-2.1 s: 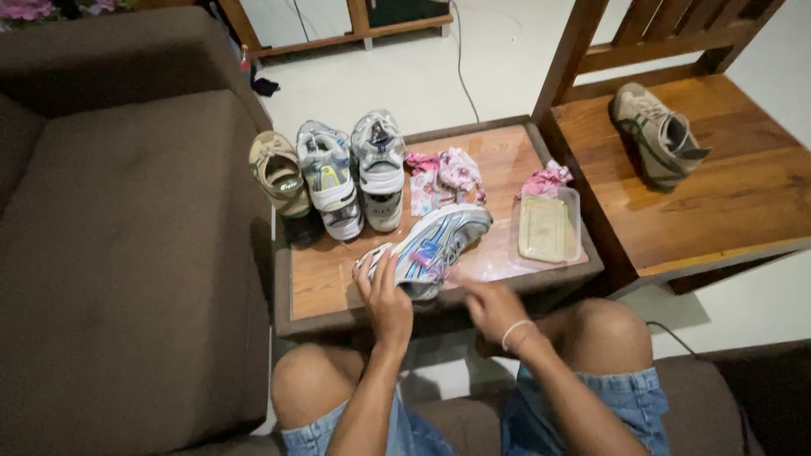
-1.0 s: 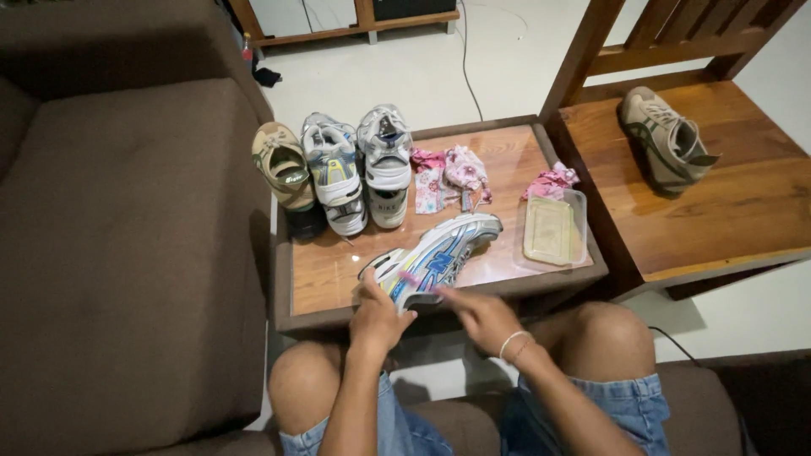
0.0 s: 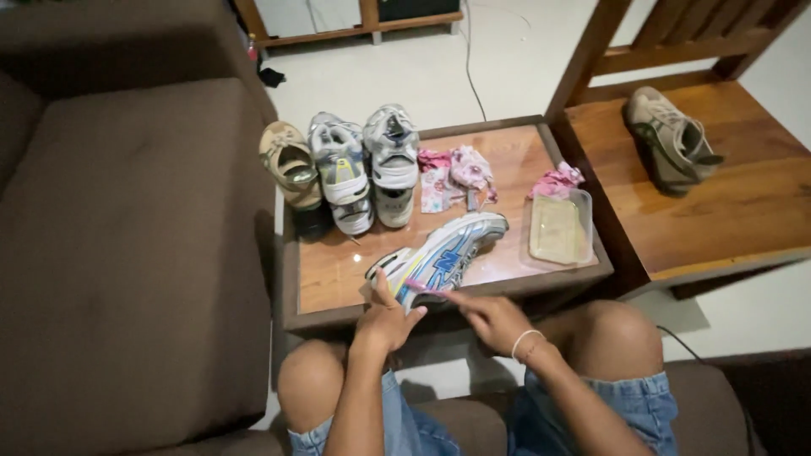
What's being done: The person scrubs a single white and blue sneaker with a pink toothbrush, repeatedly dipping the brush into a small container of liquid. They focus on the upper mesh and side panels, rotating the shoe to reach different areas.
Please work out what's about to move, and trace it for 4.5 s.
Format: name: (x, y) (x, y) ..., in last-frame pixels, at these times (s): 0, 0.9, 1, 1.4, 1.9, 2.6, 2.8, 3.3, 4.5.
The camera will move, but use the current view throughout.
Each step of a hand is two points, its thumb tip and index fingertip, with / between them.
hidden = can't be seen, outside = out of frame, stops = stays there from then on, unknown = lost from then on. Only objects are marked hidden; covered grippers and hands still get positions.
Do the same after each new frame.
pink toothbrush: (436, 293) (496, 237) (493, 240) (469, 252) (452, 267) (439, 256) (420, 287) (417, 287) (491, 231)
left hand: (423, 311)/(375, 272) (406, 286)/(378, 259) (409, 287)/(380, 259) (408, 287)/(376, 257) (403, 291)/(371, 261) (406, 303)/(387, 311) (404, 305)/(388, 314) (404, 307)/(387, 315) (417, 302)/(369, 295)
right hand: (466, 313)/(442, 297) (505, 265)/(498, 241) (496, 266)/(489, 247) (487, 279)/(474, 266) (471, 290)/(459, 279) (466, 285)/(446, 260) (446, 307)/(429, 299) (447, 313)/(425, 294) (507, 263)/(496, 241)

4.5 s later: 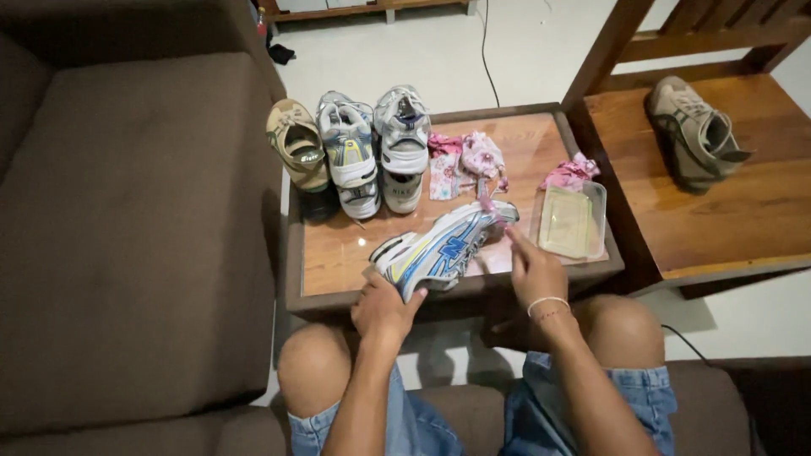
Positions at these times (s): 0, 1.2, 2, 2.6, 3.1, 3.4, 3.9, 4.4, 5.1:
pink toothbrush: (502, 222) (477, 261) (567, 239) (441, 284) (495, 250) (462, 265) (489, 238) (455, 277) (448, 280)
left hand: (423, 291)/(375, 281) (426, 295)/(408, 241) (426, 297)/(409, 244) (424, 295)/(407, 244) stops
right hand: (517, 255)/(506, 232) (495, 292)/(485, 269) (574, 274)/(575, 246) (469, 313)/(451, 293) (500, 275)/(492, 256) (483, 293)/(473, 282) (505, 277)/(494, 250) (477, 308)/(460, 288) (477, 309)/(458, 288)

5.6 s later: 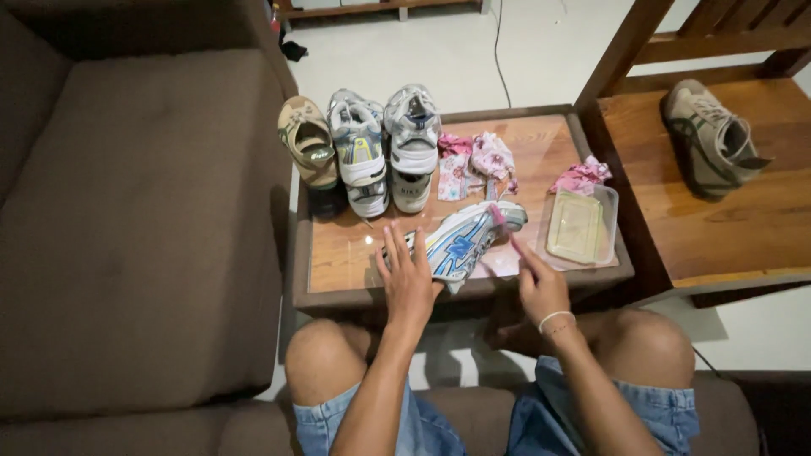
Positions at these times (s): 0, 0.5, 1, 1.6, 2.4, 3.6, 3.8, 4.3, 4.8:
pink toothbrush: (508, 232) (464, 267) (497, 238) (462, 263) (510, 242) (580, 236) (548, 246) (467, 266) (517, 228)
right hand: (523, 268)/(513, 243) (491, 295)/(475, 276) (509, 271)/(501, 255) (492, 294)/(474, 271) (519, 274)/(511, 250) (586, 269)/(580, 245) (553, 271)/(545, 246) (498, 300)/(481, 278) (530, 262)/(521, 239)

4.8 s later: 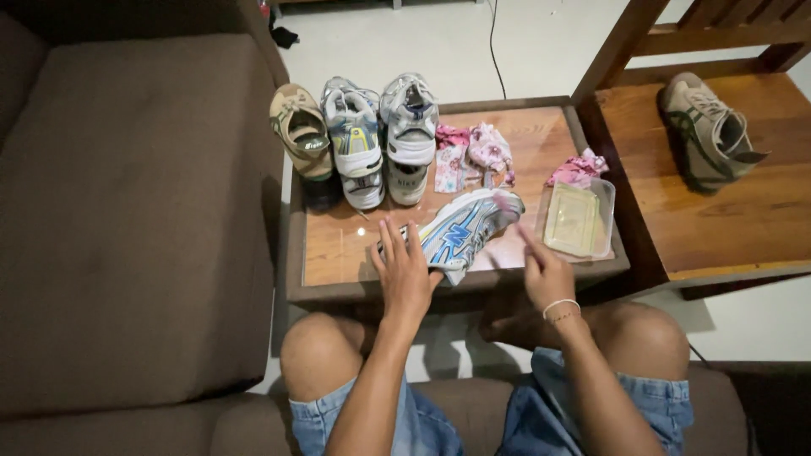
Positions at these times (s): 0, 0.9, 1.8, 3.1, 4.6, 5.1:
pink toothbrush: (516, 222) (463, 259) (507, 245) (523, 234) (576, 242) (503, 246)
left hand: (438, 279)/(410, 224) (437, 282)/(407, 227) (438, 283)/(411, 229) (420, 273)/(421, 233) (431, 275)/(413, 263) (431, 259)/(413, 268)
right hand: (528, 257)/(520, 234) (494, 291)/(480, 271) (512, 270)/(506, 262) (525, 267)/(527, 239) (581, 273)/(578, 248) (516, 280)/(507, 248)

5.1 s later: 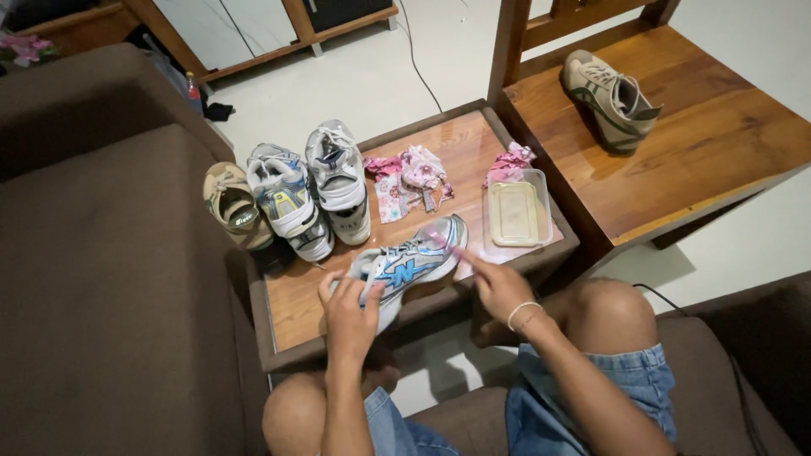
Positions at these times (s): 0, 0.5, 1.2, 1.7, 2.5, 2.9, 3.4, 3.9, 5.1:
pink toothbrush: (455, 251) (473, 238) (447, 271) (441, 265) (410, 276) (420, 267) (411, 284) (401, 298) (452, 273)
left hand: (385, 285)/(371, 298) (383, 282)/(368, 295) (360, 273)/(352, 288) (356, 270)/(351, 288) (328, 274)/(334, 272) (325, 275)/(340, 277) (321, 275)/(343, 281) (318, 276)/(339, 281) (330, 283)/(342, 284)
right hand: (476, 280)/(459, 252) (495, 268)/(480, 245) (460, 297)/(451, 284) (475, 294)/(454, 271) (437, 300)/(420, 286) (441, 292)/(424, 276) (437, 308)/(414, 292) (432, 315)/(408, 300) (483, 300)/(466, 284)

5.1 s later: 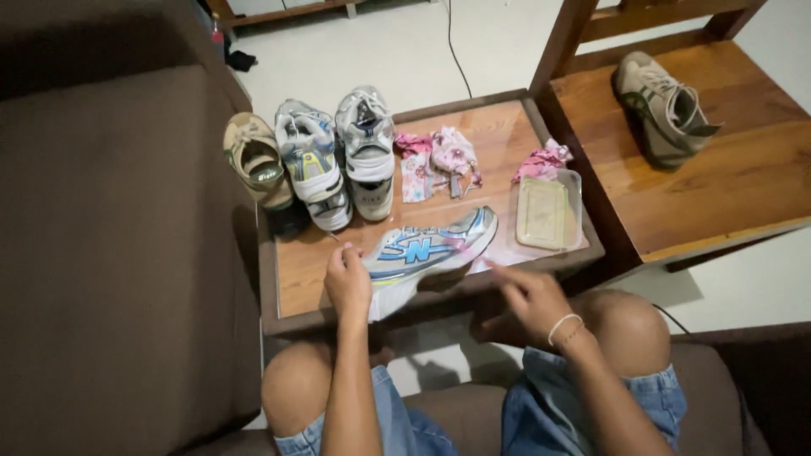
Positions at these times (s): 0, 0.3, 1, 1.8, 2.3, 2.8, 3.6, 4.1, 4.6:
pink toothbrush: (476, 256) (471, 254) (407, 270) (421, 250) (429, 259) (570, 211) (477, 239) (482, 249) (481, 233)
left hand: (350, 246)/(360, 250) (352, 244)/(362, 248) (329, 240)/(356, 248) (315, 242)/(357, 254) (337, 238)/(360, 248) (340, 242)/(361, 247) stops
right hand: (504, 287)/(490, 268) (498, 288)/(482, 275) (440, 299)/(420, 280) (445, 277)/(428, 257) (463, 288)/(441, 267) (575, 241)/(574, 212) (499, 276)/(478, 245) (505, 280)/(493, 261) (504, 272)/(490, 242)

